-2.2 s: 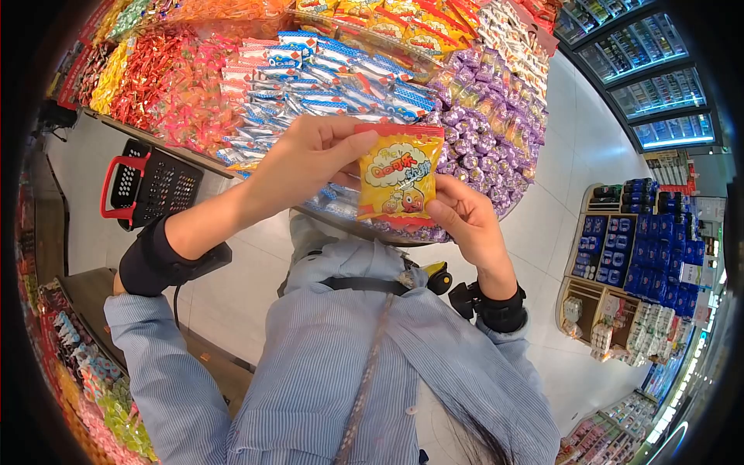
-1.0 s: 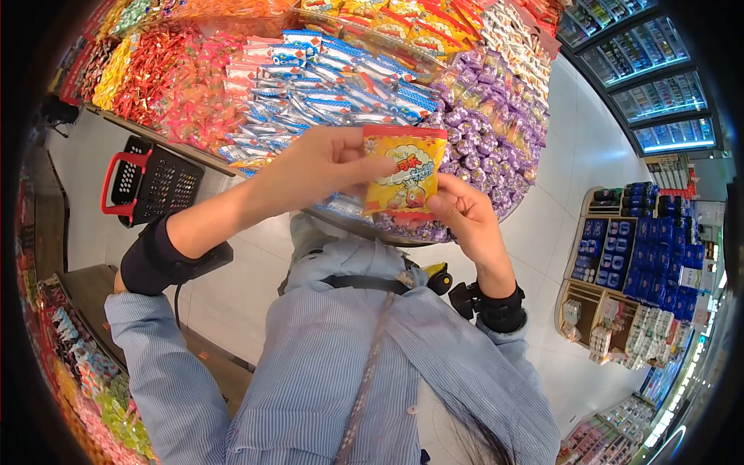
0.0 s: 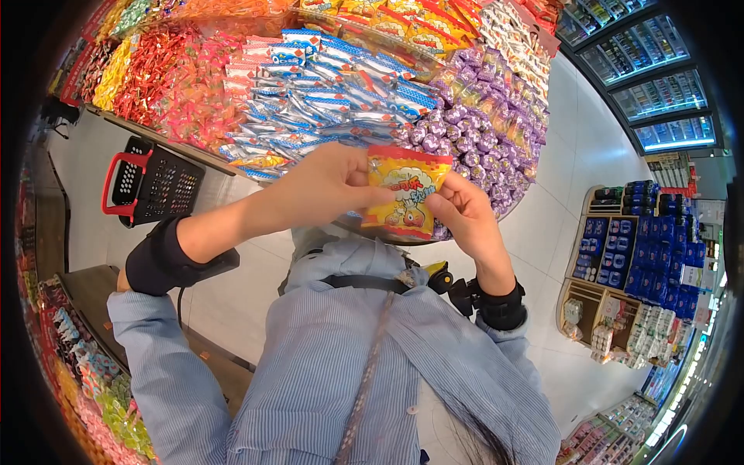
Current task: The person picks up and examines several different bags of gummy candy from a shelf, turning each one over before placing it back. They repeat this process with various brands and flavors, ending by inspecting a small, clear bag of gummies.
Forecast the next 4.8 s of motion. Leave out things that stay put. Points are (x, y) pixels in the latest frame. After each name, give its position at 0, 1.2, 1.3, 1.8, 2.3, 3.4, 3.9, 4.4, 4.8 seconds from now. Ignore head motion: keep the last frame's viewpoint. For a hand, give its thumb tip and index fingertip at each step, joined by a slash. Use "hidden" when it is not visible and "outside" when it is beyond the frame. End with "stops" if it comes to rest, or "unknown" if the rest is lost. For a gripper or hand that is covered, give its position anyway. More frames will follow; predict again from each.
yellow gummy bag with red edges: (405, 193) (361, 176) (358, 167) outside outside (357, 5) stops
yellow gummy bag with red edges: (266, 162) (266, 162) (266, 162) (266, 162) (266, 162) (266, 162) (262, 166) (268, 153) (339, 159)
left hand: (387, 195)/(375, 197) (348, 164)/(348, 160) (346, 158)/(345, 156) outside (319, 1)/outside (270, 15)/(277, 2) (246, 165)/(252, 137) (234, 142)/(239, 129) (279, 128)/(284, 112)
right hand: (427, 196)/(413, 171) (371, 176)/(371, 158) (369, 161)/(368, 143) outside outside (372, 6)/outside (397, 107)/(398, 98) (375, 117)/(374, 110) (363, 109)/(352, 117)

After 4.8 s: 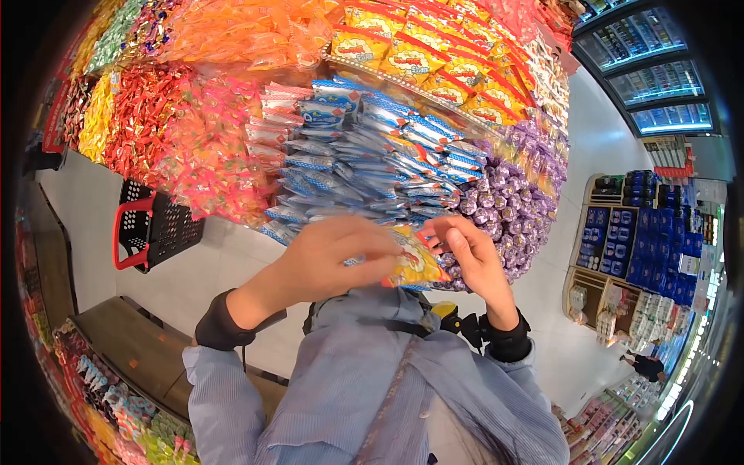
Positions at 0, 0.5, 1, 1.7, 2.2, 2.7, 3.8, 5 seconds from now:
yellow gummy bag with red edges: (413, 259) (480, 266) (548, 248) (547, 232) (532, 223) (529, 223) (532, 218) (532, 217)
left hand: (375, 266)/(388, 263) (467, 272)/(481, 269) (555, 242)/(557, 224) (562, 242)/(557, 219) (535, 222)/(531, 214) (531, 220)/(530, 209) (531, 214)/(529, 202) (539, 239)/(530, 209)
right hand: (449, 231)/(430, 227) (511, 270)/(502, 260) (564, 265)/(562, 243) (575, 249)/(563, 234) (564, 238)/(550, 226) (556, 231)/(541, 223) (561, 225)/(544, 216) (558, 222)/(543, 214)

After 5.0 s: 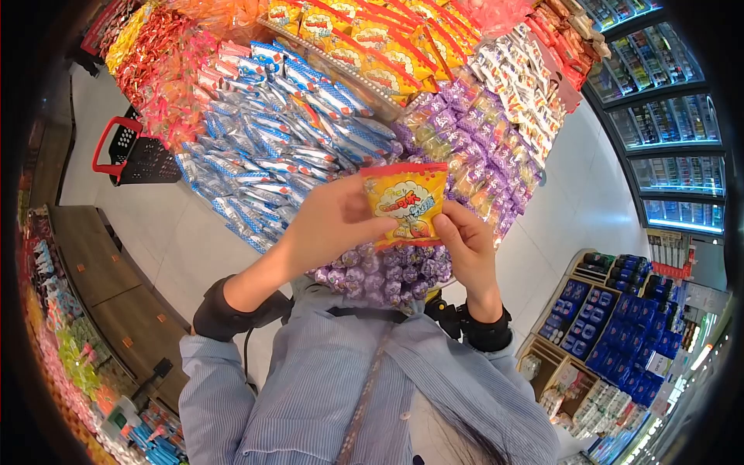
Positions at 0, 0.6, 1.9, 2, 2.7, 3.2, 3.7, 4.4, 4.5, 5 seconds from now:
yellow gummy bag with red edges: (406, 205) (406, 208) (510, 118) (515, 98) (454, 46) (431, 53) (432, 52) hidden hidden hidden
left hand: (389, 226)/(394, 187) (391, 224)/(391, 192) (417, 50)/(432, 38) (420, 36)/(431, 29) (415, 48)/(414, 43) (410, 49)/(410, 43) (415, 45)/(413, 40) (413, 86)/(439, 43) (419, 87)/(444, 46) (421, 118)/(446, 58)
right hand: (439, 219)/(421, 204) (437, 222)/(416, 207) (519, 131)/(525, 113) (524, 110)/(531, 97) (459, 56)/(470, 45) (430, 55)/(439, 47) (459, 45)/(455, 34) (477, 204)/(472, 189) (469, 214)/(465, 198) (473, 245)/(470, 232)

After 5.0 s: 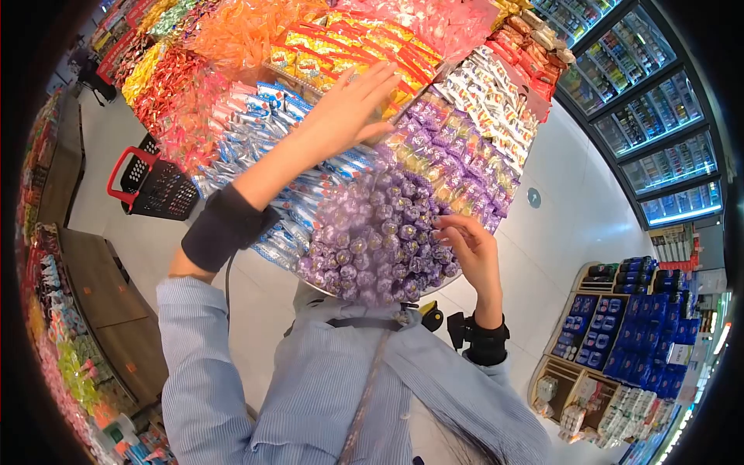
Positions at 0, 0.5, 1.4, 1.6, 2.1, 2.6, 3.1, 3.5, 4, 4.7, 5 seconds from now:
blue and white QQ gummy bag: hidden hidden hidden hidden hidden hidden (288, 210) (275, 219) (267, 219) (275, 208) (255, 198)
left hand: (388, 126)/(399, 76) (290, 208)/(282, 174) (264, 229)/(259, 199) (234, 203)/(232, 176) (229, 194)/(234, 181) (224, 191)/(227, 180) (248, 221)/(255, 211) (251, 222)/(257, 215) (253, 219)/(257, 215) (251, 205)/(258, 198) (230, 193)/(245, 186)
right hand: (448, 230)/(444, 219) (451, 249)/(444, 238) (369, 246)/(363, 235) (333, 228)/(327, 217) (289, 225)/(291, 215) (288, 232)/(288, 226) (304, 198)/(310, 193) (287, 217)/(290, 207) (276, 221)/(280, 214) (289, 208)/(291, 211) (279, 201)/(280, 202)

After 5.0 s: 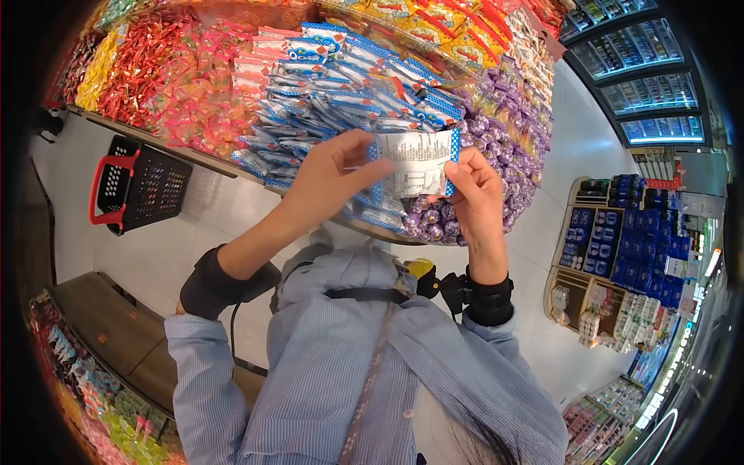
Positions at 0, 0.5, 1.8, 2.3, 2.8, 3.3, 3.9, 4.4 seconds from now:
blue and white QQ gummy bag: (414, 163) (417, 208) (401, 184) (397, 190) (414, 200) (382, 189) (376, 186) (396, 172)
left hand: (381, 160)/(386, 149) (370, 226)/(370, 233) (383, 178)/(382, 175) (373, 183)/(372, 173) (364, 198)/(374, 182) (354, 191)/(358, 183) (354, 173)/(356, 169) (355, 203)/(369, 192)
right hand: (451, 164)/(449, 165) (478, 196)/(452, 149) (416, 183)/(405, 163) (405, 194)/(403, 173) (431, 209)/(439, 199) (403, 198)/(402, 190) (394, 198)/(397, 192) (446, 150)/(408, 154)

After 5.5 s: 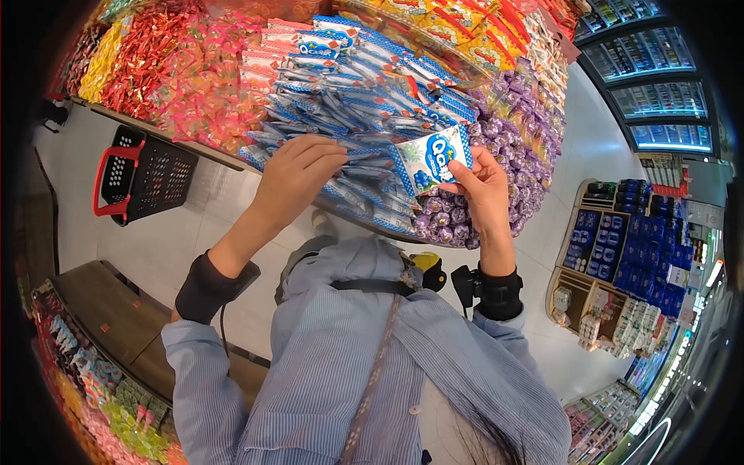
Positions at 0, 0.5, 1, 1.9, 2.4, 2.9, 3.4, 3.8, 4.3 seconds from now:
blue and white QQ gummy bag: (432, 160) (409, 187) (373, 183) hidden hidden hidden hidden hidden hidden
left hand: (333, 167)/(342, 155) (352, 174)/(356, 167) (361, 161)/(360, 155) (333, 151)/(339, 141) (297, 151)/(304, 136) (310, 157)/(333, 146) (312, 161)/(339, 146) (312, 164)/(337, 148) (316, 167)/(331, 154)
right hand: (452, 163)/(454, 153) (422, 197)/(428, 177) (387, 198)/(385, 188) (379, 195)/(376, 184) (399, 175)/(396, 164) (410, 182)/(405, 168) (414, 192)/(409, 179) (418, 206)/(411, 194) (391, 183)/(386, 173)

